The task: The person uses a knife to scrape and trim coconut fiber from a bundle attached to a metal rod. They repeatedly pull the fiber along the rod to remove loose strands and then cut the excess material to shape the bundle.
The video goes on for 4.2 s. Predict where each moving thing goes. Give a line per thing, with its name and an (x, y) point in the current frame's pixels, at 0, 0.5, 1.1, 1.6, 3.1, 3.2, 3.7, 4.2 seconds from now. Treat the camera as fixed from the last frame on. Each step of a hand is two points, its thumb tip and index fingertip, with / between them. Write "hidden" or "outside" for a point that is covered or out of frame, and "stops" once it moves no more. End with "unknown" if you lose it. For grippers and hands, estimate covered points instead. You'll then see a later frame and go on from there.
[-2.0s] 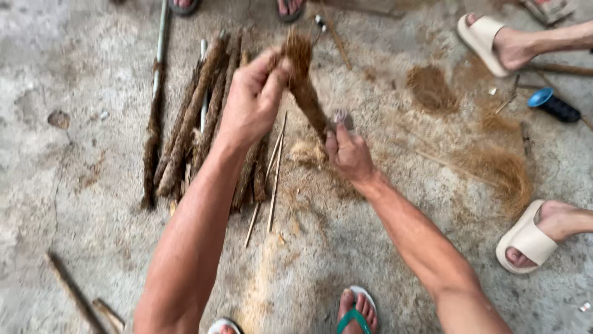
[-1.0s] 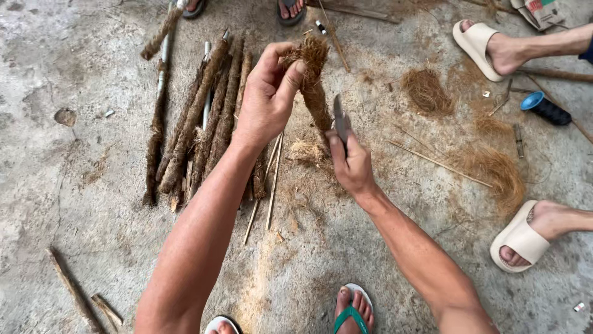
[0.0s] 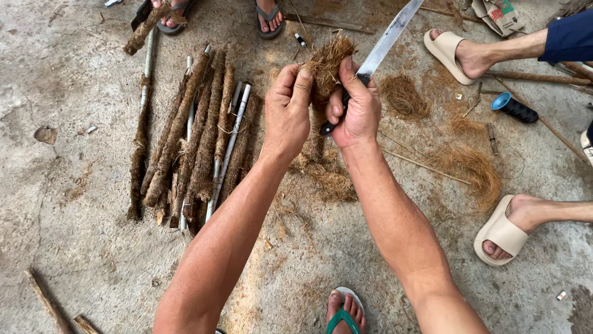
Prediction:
black-handled knife: (374, 59) (368, 52) (374, 64) (372, 72) (393, 90) (398, 92) (398, 95) (337, 124)
fiber-wrapped rod with a frayed end: (321, 100) (321, 106) (322, 91) (324, 109) (346, 120) (351, 122) (356, 122) (303, 129)
left hand: (306, 70)/(316, 76) (303, 77)/(310, 80) (332, 93)/(311, 61) (319, 93)/(319, 90) (331, 117)/(331, 112) (338, 122)/(334, 119) (344, 125)/(341, 96) (291, 97)/(290, 100)
right hand: (352, 66)/(348, 70) (337, 70)/(338, 75) (349, 70)/(340, 90) (347, 80)/(345, 90) (369, 96)/(363, 106) (374, 101)/(367, 110) (376, 105)/(368, 115) (333, 142)/(327, 126)

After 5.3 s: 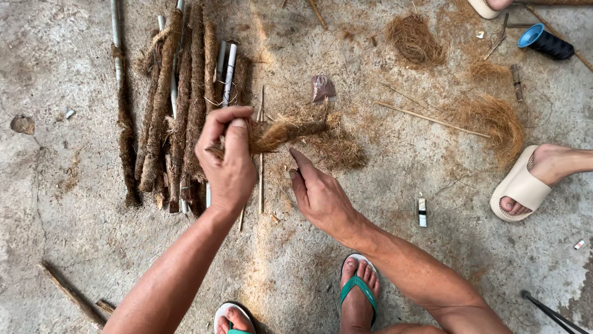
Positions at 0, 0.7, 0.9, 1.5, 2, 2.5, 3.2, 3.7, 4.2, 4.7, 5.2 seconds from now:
black-handled knife: (293, 155) (303, 151) (293, 150) (283, 140) (291, 136) (322, 140) (371, 107) (402, 111) (388, 91) (449, 37) (323, 39)
fiber-wrapped rod with a frayed end: (283, 132) (292, 144) (288, 139) (279, 134) (269, 122) (265, 111) (259, 114) (292, 134) (281, 131) (338, 114) (278, 129)
left hand: (236, 123)/(248, 116) (250, 147)/(271, 143) (238, 142)/(259, 139) (218, 131)/(239, 124) (194, 109)/(213, 106) (197, 81)/(214, 79) (119, 111)/(132, 93) (196, 141)/(211, 140) (205, 170)/(207, 157) (281, 191)/(281, 180) (287, 86)/(270, 27)
right hand: (293, 176)/(291, 152) (300, 163)/(303, 163) (293, 161)/(296, 154) (293, 148)/(296, 148) (306, 141)/(310, 145) (329, 155)/(336, 162) (358, 102)/(356, 106) (385, 101)/(386, 110) (373, 90)/(374, 104) (420, 41)/(416, 56) (295, 76)/(291, 58)

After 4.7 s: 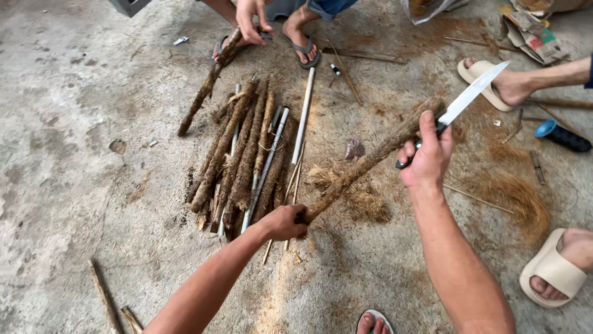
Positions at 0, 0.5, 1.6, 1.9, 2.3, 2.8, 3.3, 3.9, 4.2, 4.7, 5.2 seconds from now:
black-handled knife: (452, 113) (357, 104) (315, 141) (316, 144) (317, 145) (322, 152) (324, 142) (329, 145) (329, 147) (333, 148) (337, 149)
fiber-wrapped rod with a frayed end: (363, 165) (317, 161) (304, 155) (304, 153) (306, 152) (306, 156) (306, 148) (309, 152) (309, 151) (312, 150) (314, 154)
left hand: (306, 229)/(306, 220) (330, 128)/(323, 92) (295, 114)/(298, 91) (298, 114)/(303, 93) (297, 116)/(302, 95) (302, 116)/(307, 94) (306, 113)/(312, 90) (313, 117)/(322, 95) (313, 115)/(322, 94) (320, 114)/(326, 92) (327, 118)/(336, 98)
right hand: (429, 114)/(427, 125) (334, 126)/(333, 115) (318, 166)/(320, 142) (320, 168)/(323, 144) (322, 169)/(325, 145) (327, 173)/(330, 149) (331, 170)/(332, 146) (333, 170)/(337, 147) (333, 171)/(335, 148) (335, 171)/(339, 148) (338, 171)/(343, 147)

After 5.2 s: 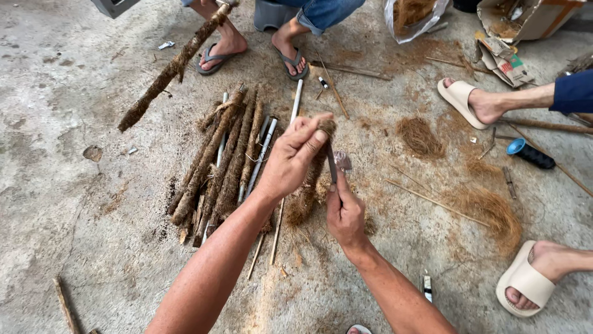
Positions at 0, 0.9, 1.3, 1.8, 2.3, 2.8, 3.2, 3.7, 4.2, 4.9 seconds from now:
black-handled knife: (333, 169) (360, 130) (362, 128) (371, 129) (357, 127) (367, 129) (364, 124) (364, 128) (368, 131) (354, 130)
left hand: (326, 139)/(335, 120) (327, 138)/(336, 120) (332, 148)/(331, 134) (325, 142)/(327, 130) (317, 138)/(319, 118) (330, 159)/(330, 140) (319, 148)/(322, 134) (323, 156)/(325, 135) (325, 153)/(326, 136) (320, 157)/(316, 139)
right hand: (333, 191)/(339, 167) (331, 149)/(337, 130) (336, 149)/(339, 141) (337, 142)/(333, 139) (326, 151)/(330, 130) (334, 147)/(337, 142) (339, 137)/(335, 136) (332, 147)/(335, 140) (338, 142)/(338, 139) (326, 148)/(329, 140)

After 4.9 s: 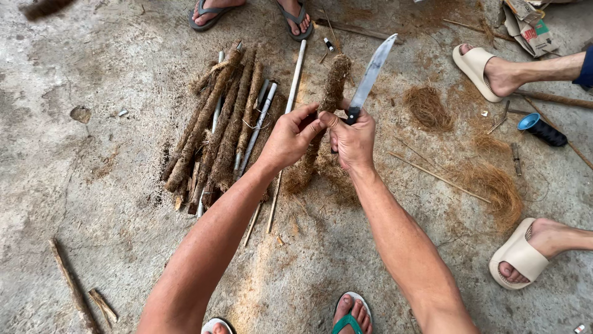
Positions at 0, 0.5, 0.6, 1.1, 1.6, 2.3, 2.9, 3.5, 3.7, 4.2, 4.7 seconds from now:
black-handled knife: (360, 96) (361, 98) (361, 97) (369, 119) (340, 153) (350, 160) (377, 151) (394, 155) (372, 167) (334, 204) (344, 164)
fiber-wrapped rod with a frayed end: (320, 132) (319, 131) (319, 131) (304, 116) (279, 120) (308, 131) (312, 131) (306, 131) (304, 128) (289, 119) (319, 141)
left hand: (322, 124)/(317, 104) (321, 123)/(321, 111) (321, 123)/(320, 111) (307, 127)/(308, 114) (280, 116)/(267, 102) (316, 132)/(286, 108) (315, 129)/(295, 103) (301, 120)/(286, 99) (297, 115)/(281, 91) (283, 98)/(268, 73) (319, 134)/(310, 116)
right hand: (328, 115)/(332, 106) (333, 113)/(337, 111) (334, 110)/(337, 108) (339, 130)/(339, 121) (325, 173)/(331, 165) (330, 170)/(331, 164) (357, 163)/(350, 168) (372, 164)/(367, 168) (352, 181)/(351, 188) (322, 220)/(325, 220) (321, 184)/(319, 180)

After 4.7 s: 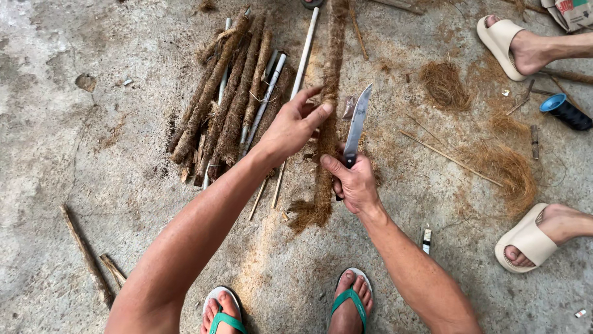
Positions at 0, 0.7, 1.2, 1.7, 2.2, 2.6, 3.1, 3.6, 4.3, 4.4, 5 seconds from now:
black-handled knife: (353, 141) (367, 144) (398, 134) (413, 111) (409, 85) (406, 74) (354, 127) (380, 101) (392, 94) (395, 97) (390, 105)
fiber-wrapped rod with a frayed end: (329, 116) (347, 126) (342, 150) (343, 129) (341, 116) (344, 103) (320, 86) (323, 96) (360, 91) stops
left hand: (329, 108)/(320, 89) (333, 207)/(339, 180) (341, 141)/(343, 140) (343, 108)/(344, 106) (334, 82)/(337, 85) (334, 74)/(333, 82) (300, 54)/(306, 66) (306, 70)/(309, 83) (357, 75)/(352, 86) (356, 73)/(354, 87) (353, 67)/(354, 80)
right hand: (328, 161)/(326, 157) (351, 138)/(345, 153) (372, 143)/(359, 148) (356, 133)/(364, 107) (364, 107)/(367, 95) (369, 93)/(371, 98) (335, 143)/(339, 144) (348, 112)/(343, 114) (368, 100)/(370, 121) (368, 101)/(371, 119) (365, 104)/(375, 122)

